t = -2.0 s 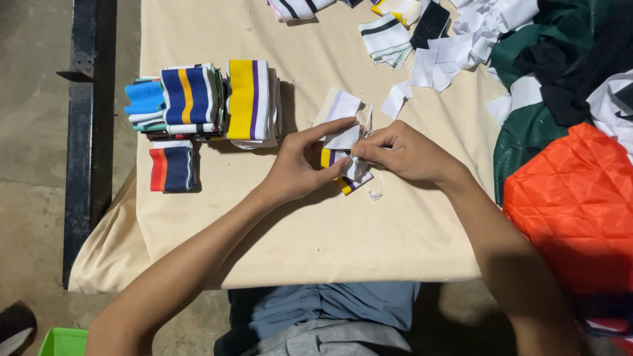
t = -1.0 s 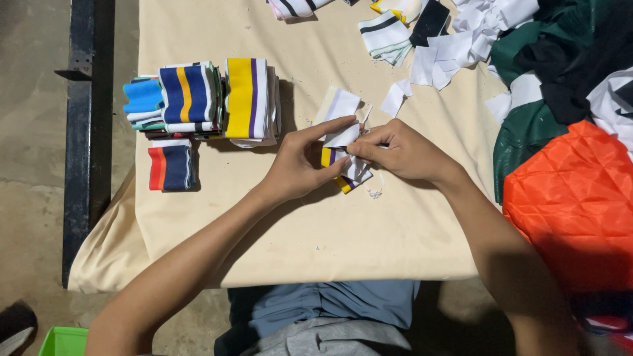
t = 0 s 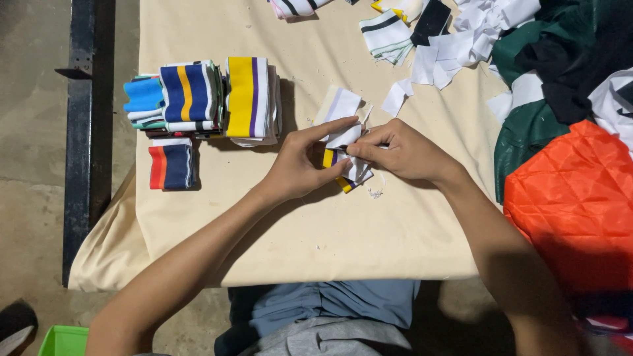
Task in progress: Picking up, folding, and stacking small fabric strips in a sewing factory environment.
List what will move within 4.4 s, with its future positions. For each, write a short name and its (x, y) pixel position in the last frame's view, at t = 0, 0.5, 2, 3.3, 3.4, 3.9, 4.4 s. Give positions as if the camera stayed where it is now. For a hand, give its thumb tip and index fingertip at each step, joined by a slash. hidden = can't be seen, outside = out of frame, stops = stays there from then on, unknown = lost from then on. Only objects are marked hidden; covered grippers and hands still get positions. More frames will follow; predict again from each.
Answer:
white fabric strip with yellow and purple stripes: (341, 144) (341, 145) (345, 143) (352, 151) (352, 152) (343, 146) (346, 149)
thread snips with white-wrapped handle: (358, 148) (357, 148) (383, 127) (372, 122) (372, 121) (381, 105) (385, 109)
left hand: (347, 165)/(354, 120) (346, 165)/(354, 118) (349, 163)/(327, 86) (346, 157)/(345, 143) (347, 160)/(347, 149) (339, 135)/(329, 120) (339, 140)/(330, 130)
right hand: (343, 151)/(366, 177) (345, 151)/(368, 177) (356, 127)/(352, 120) (370, 132)/(361, 108) (367, 128)/(361, 102) (370, 109)/(365, 98) (360, 124)/(363, 114)

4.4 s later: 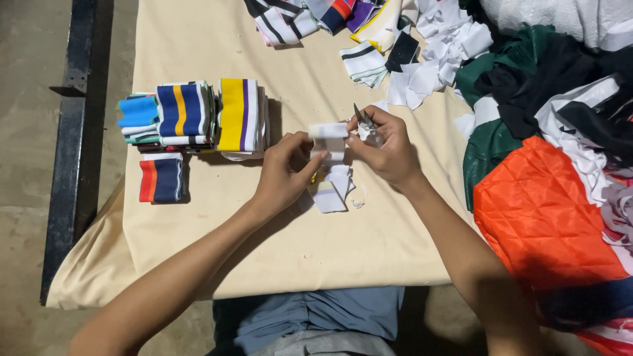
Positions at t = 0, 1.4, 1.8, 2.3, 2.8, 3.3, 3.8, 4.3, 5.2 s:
white fabric strip with yellow and purple stripes: (331, 163) (331, 167) (330, 171) (331, 175) (330, 175) (333, 170) (330, 171) (328, 171) (330, 177)
thread snips with white-wrapped handle: (366, 127) (368, 136) (354, 160) (369, 142) (357, 152) (364, 130) (361, 125) (362, 154) (352, 159)
left hand: (325, 155)/(317, 146) (325, 157)/(324, 122) (322, 149)/(321, 119) (327, 159)/(325, 122) (321, 157)/(316, 142) (330, 157)/(336, 145) (331, 157)/(335, 142) (331, 162)/(334, 138) (334, 170)/(341, 147)
right hand: (344, 140)/(346, 131) (349, 137)/(350, 127) (337, 162)/(336, 153) (346, 144)/(355, 135) (340, 160)/(339, 153) (334, 140)/(346, 133) (343, 128)/(342, 133) (361, 148)/(350, 160) (341, 159)/(328, 163)

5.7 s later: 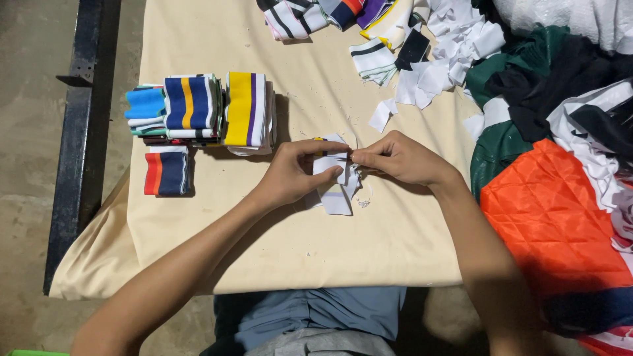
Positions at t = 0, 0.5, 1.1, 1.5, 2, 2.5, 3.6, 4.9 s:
thread snips with white-wrapped handle: (358, 158) (357, 158) (356, 159) (356, 159) (354, 159) (354, 159) (349, 162) (346, 163)
right hand: (346, 160)/(334, 161) (347, 160)/(335, 161) (345, 161)/(332, 162) (346, 161)/(332, 162) (348, 160)/(335, 164) (346, 162)/(345, 180) (343, 165)/(352, 185) (338, 166)/(350, 188)

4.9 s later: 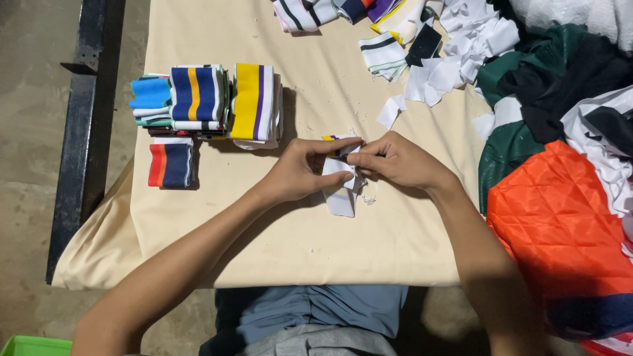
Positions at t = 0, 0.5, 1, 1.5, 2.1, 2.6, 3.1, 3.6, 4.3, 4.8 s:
white fabric strip with yellow and purple stripes: (340, 182) (340, 182) (340, 183) (340, 183) (340, 173) (341, 168) (340, 165) (340, 166) (331, 168) (342, 157)
thread snips with white-wrapped handle: (354, 158) (353, 158) (352, 158) (354, 156) (372, 123) (367, 117) stops
left hand: (352, 177)/(361, 139) (350, 178)/(357, 138) (347, 179)/(354, 141) (352, 172)/(357, 128) (336, 149)/(343, 129) (331, 153)/(337, 111) (324, 142)/(336, 115) (319, 135)/(334, 115) (327, 135)/(341, 123) (333, 147)/(340, 129)
right hand: (345, 162)/(357, 184) (344, 161)/(364, 182) (345, 164)/(367, 183) (350, 160)/(342, 167) (365, 129)/(363, 105) (340, 157)/(338, 125) (350, 134)/(350, 106) (351, 144)/(348, 138) (330, 195)/(338, 186) (350, 144)/(352, 117)

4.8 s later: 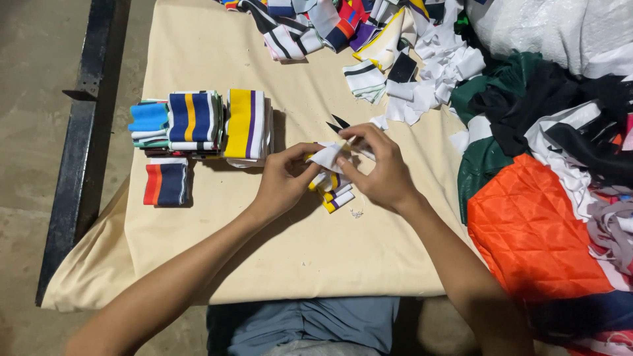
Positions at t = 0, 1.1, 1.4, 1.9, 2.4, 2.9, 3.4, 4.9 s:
white fabric strip with yellow and purple stripes: (331, 173) (333, 176) (337, 174) (345, 185) (340, 177) (340, 177) (339, 179) (343, 156)
left hand: (323, 163)/(329, 147) (321, 160)/(324, 131) (323, 162)/(326, 133) (317, 166)/(327, 145) (320, 153)/(322, 161) (326, 161)/(335, 155) (323, 160)/(332, 148) (334, 111)/(343, 100)
right hand: (338, 161)/(339, 136) (335, 163)/(337, 140) (345, 148)/(341, 141) (369, 139)/(368, 113) (340, 156)/(342, 152) (335, 152)/(345, 159) (328, 155)/(342, 161) (340, 156)/(344, 151)

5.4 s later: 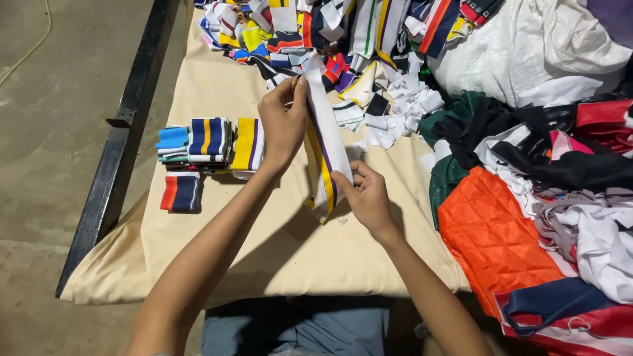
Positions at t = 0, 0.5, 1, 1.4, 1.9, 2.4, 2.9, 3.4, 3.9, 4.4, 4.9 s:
white fabric strip with yellow and purple stripes: (324, 148) (322, 166) (318, 167) (320, 173) (329, 191) (323, 169) stops
left hand: (299, 80)/(305, 81) (299, 98)/(303, 97) (260, 98)/(268, 98) (254, 93)/(263, 95) (324, 153)/(328, 151) (313, 148)/(320, 148) (312, 147)/(319, 145) (316, 149)/(324, 145) (320, 153)/(327, 143) (319, 151)/(327, 140) (314, 143)/(329, 146)
right hand: (333, 174)/(337, 173) (328, 201)/(327, 216) (364, 205)/(350, 234) (380, 215)/(368, 239) (351, 214)/(359, 185) (335, 190)/(316, 166) (331, 161)/(329, 164) (328, 156)/(324, 156) (326, 155)/(323, 156) (324, 155)/(321, 155) (323, 154)/(320, 152)

